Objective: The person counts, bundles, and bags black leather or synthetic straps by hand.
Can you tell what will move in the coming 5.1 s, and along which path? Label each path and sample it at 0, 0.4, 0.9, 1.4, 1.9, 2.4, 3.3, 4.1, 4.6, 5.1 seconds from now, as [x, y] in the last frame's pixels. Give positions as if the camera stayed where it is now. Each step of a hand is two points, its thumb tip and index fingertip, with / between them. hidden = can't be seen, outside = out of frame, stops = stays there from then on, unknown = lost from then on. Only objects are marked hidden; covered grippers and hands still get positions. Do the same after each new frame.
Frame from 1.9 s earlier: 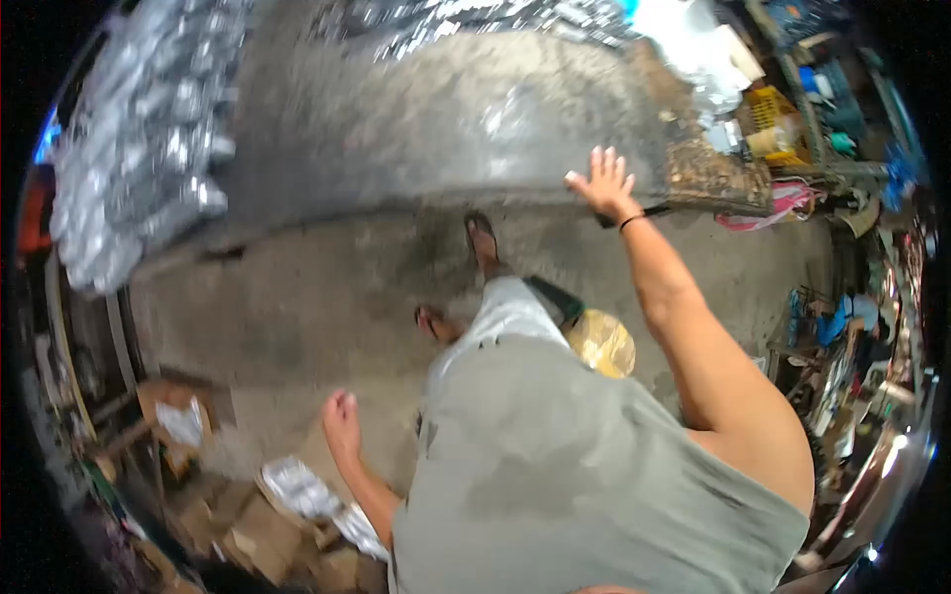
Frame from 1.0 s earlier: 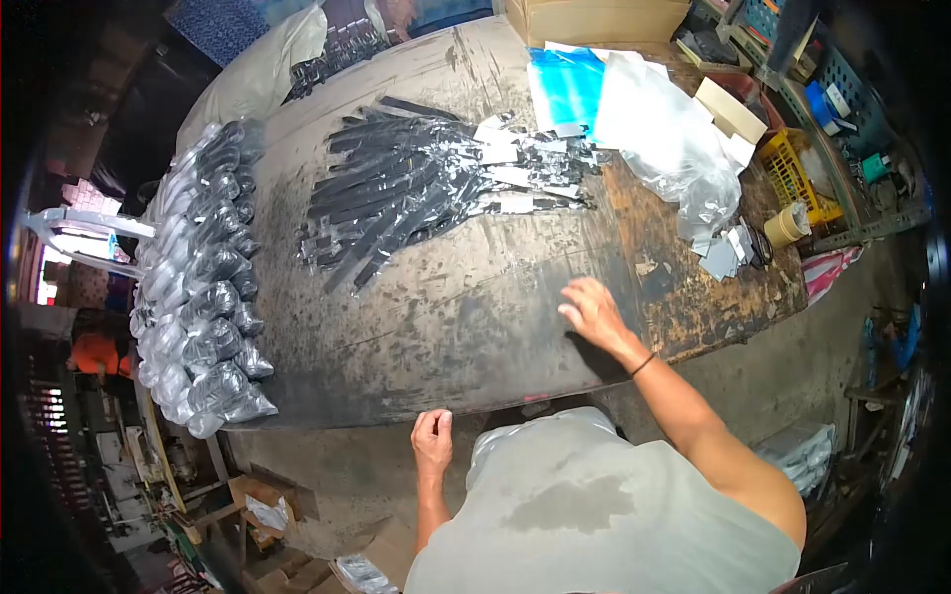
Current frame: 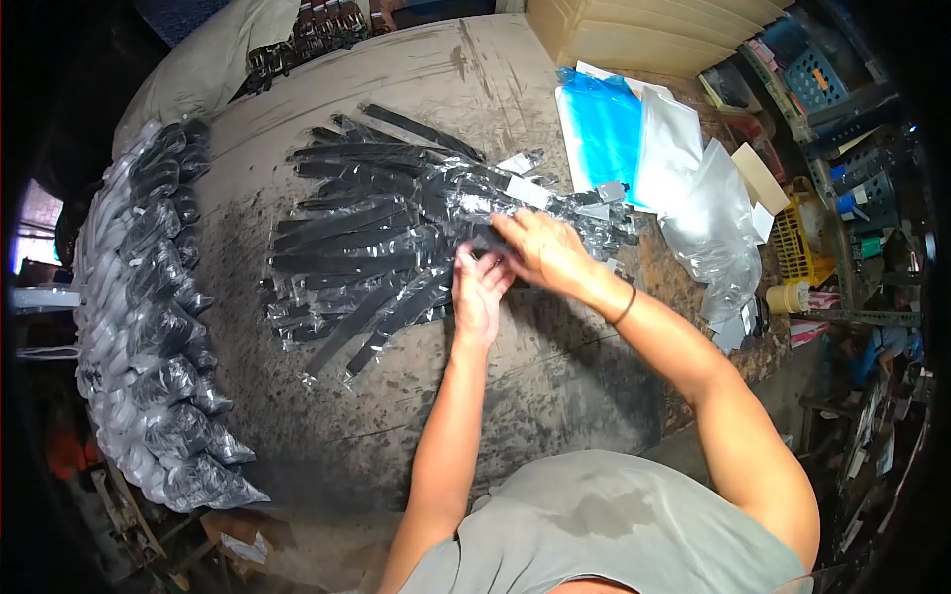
bundle of plastic-sleeved black straps: [468, 238] [355, 333] [417, 340] [410, 314] [341, 484] [487, 321] [370, 418] [424, 355] [343, 440] [457, 325]
left hand: [458, 254]/[483, 244] [329, 337]/[306, 309] [417, 336]/[438, 308] [400, 313]/[379, 280] [317, 543]/[284, 504] [473, 326]/[477, 274] [372, 427]/[391, 368] [427, 370]/[435, 319] [372, 499]/[349, 438] [493, 302]/[504, 281]
right hand: [515, 252]/[499, 216] [521, 216]/[526, 185] [527, 199]/[513, 167] [531, 331]/[522, 291] [579, 203]/[562, 188] [567, 347]/[558, 317] [502, 221]/[502, 197] [523, 293]/[513, 280] [547, 210]/[540, 188] [550, 247]/[539, 228]

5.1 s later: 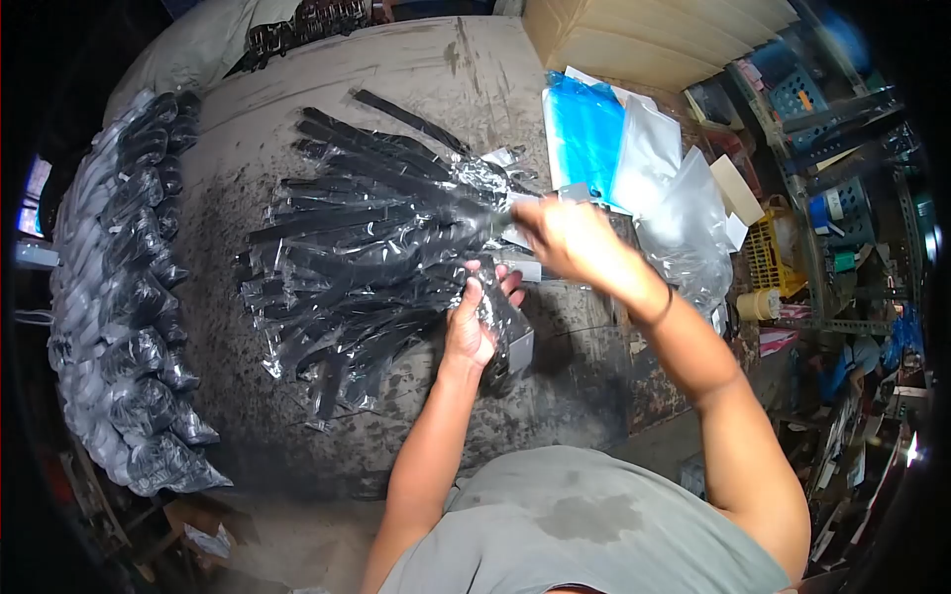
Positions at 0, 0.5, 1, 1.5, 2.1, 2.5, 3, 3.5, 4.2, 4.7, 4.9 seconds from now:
bundle of plastic-sleeved black straps: [431, 304] [399, 293] [295, 395] [490, 397] [632, 498] outside outside [769, 564] [747, 588] outside outside
left hand: [468, 282]/[480, 264] [430, 343]/[416, 278] [297, 558]/[282, 531] [457, 418]/[447, 349] [605, 523]/[631, 437] [672, 581]/[708, 533] outside/[789, 562] [818, 546]/[803, 545] [795, 540]/[779, 575] outside outside
right hand: [528, 230]/[518, 212] [506, 372]/[485, 337] [478, 208]/[479, 185] [426, 186]/[428, 183] [617, 536]/[632, 515] outside outside/[763, 579] [776, 563]/[786, 550] [748, 590]/[759, 590] outside outside

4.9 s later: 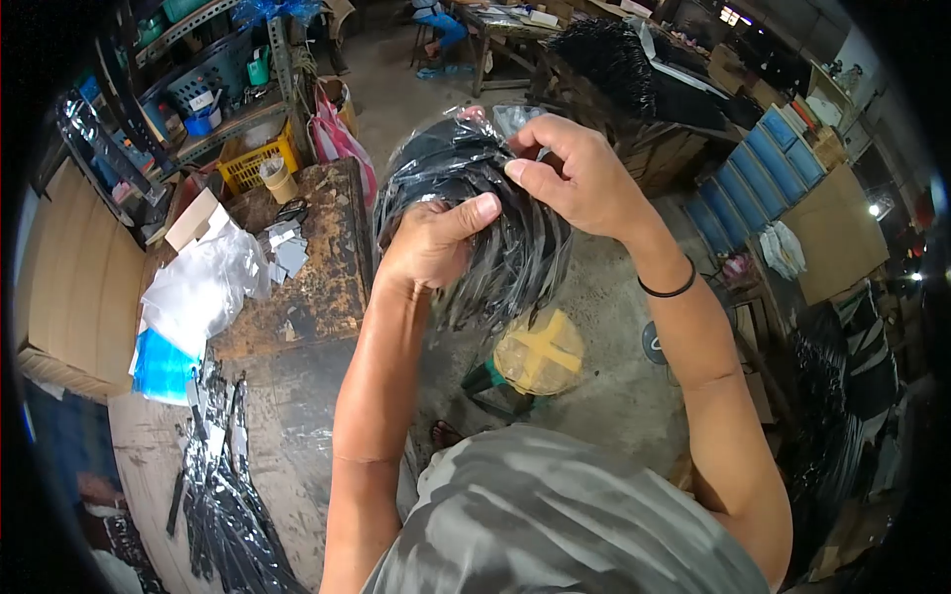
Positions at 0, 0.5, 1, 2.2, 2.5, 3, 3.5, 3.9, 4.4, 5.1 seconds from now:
bundle of plastic-sleeved black straps: [475, 200] [575, 230] [487, 308] [117, 361] [115, 346] [118, 396] [137, 427] [126, 390] [159, 375] [148, 388]
left hand: [496, 200]/[497, 154] [567, 186]/[559, 156] [548, 267]/[497, 229] [74, 385]/[79, 325] [92, 379]/[88, 327] [107, 401]/[96, 357] [152, 354]/[135, 369] [124, 468]/[93, 449] [178, 425]/[149, 379] [196, 399]/[175, 386]
right hand: [514, 169]/[520, 155] [590, 250]/[600, 194] [540, 362]/[558, 214] [171, 349]/[131, 300] [153, 359]/[86, 300] [134, 389]/[82, 354] [112, 383]/[72, 400] [82, 359]/[43, 368] [95, 356]/[63, 373] [82, 372]/[56, 403]

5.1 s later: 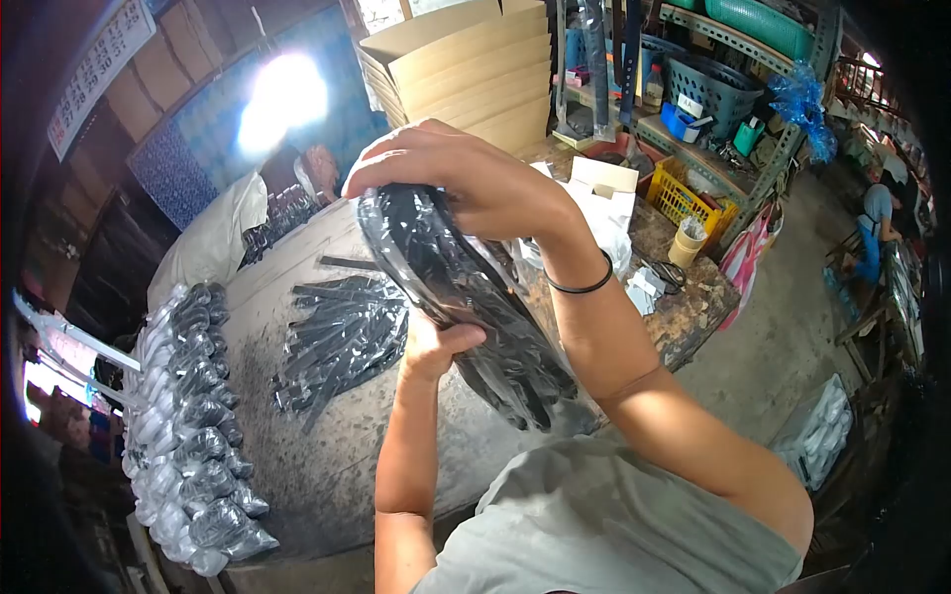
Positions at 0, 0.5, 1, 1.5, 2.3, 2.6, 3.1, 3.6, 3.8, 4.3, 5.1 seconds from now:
bundle of plastic-sleeved black straps: [461, 290] [392, 305] [405, 309] [419, 288] [414, 287] [407, 284] [405, 284] [406, 266] [414, 264] [451, 252] [399, 289]
left hand: [478, 337]/[477, 303] [428, 346]/[421, 280] [431, 314]/[419, 258] [453, 337]/[441, 273] [449, 321]/[453, 296] [450, 322]/[449, 287] [454, 330]/[450, 301] [468, 307]/[465, 290] [456, 290]/[453, 260] [490, 276]/[473, 237] [445, 313]/[433, 279]
right hand: [423, 201]/[367, 186] [336, 238]/[272, 234] [352, 237]/[270, 274] [377, 213]/[312, 224] [349, 209]/[297, 208] [340, 208]/[286, 216] [369, 220]/[320, 199] [373, 198]/[333, 170] [385, 190]/[338, 156] [455, 221]/[463, 181] [433, 236]/[429, 207]

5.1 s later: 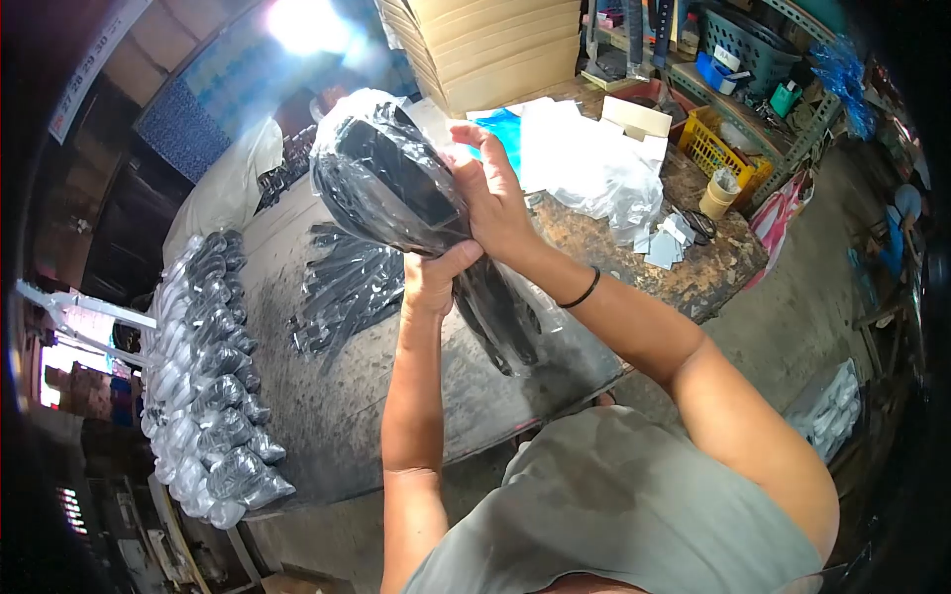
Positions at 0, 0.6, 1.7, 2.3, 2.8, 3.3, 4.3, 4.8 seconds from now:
bundle of plastic-sleeved black straps: [423, 215] [389, 188] [389, 280] [451, 259] [475, 245] [490, 238] [432, 286] [357, 336]
left hand: [472, 242]/[460, 207] [438, 197]/[424, 170] [452, 371]/[455, 296] [470, 335]/[487, 296] [502, 314]/[496, 282] [508, 296]/[492, 281] [401, 349]/[430, 286] [338, 392]/[361, 316]
right hand: [463, 156]/[456, 129] [562, 265]/[507, 301] [555, 218]/[446, 245] [561, 231]/[470, 251] [567, 237]/[490, 241] [577, 238]/[500, 231] [497, 271]/[456, 246] [369, 322]/[366, 236]

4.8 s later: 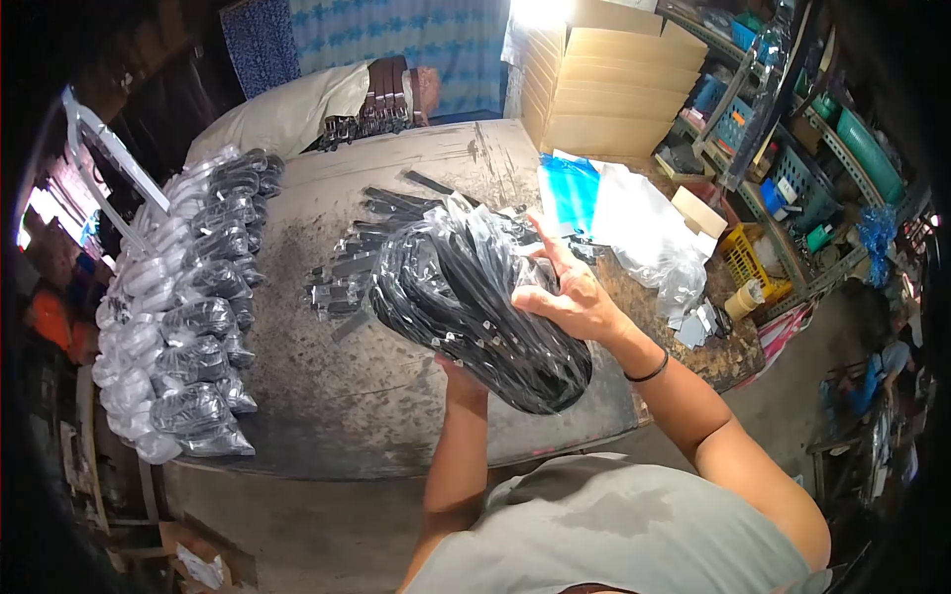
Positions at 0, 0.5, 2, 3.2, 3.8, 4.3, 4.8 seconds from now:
bundle of plastic-sleeved black straps: [475, 309] [480, 294] [687, 317] [736, 329] [732, 336] [737, 345] [745, 363]
left hand: [422, 362]/[469, 291] [484, 298]/[485, 282] [701, 302]/[670, 279] [763, 324]/[730, 289] [733, 278]/[715, 279] [746, 277]/[727, 291] [704, 302]/[691, 283]
right hand: [515, 298]/[532, 215] [498, 319]/[523, 227] [701, 319]/[674, 296] [736, 341]/[713, 321] [749, 342]/[726, 325] [745, 341]/[723, 329] [747, 365]/[729, 354]

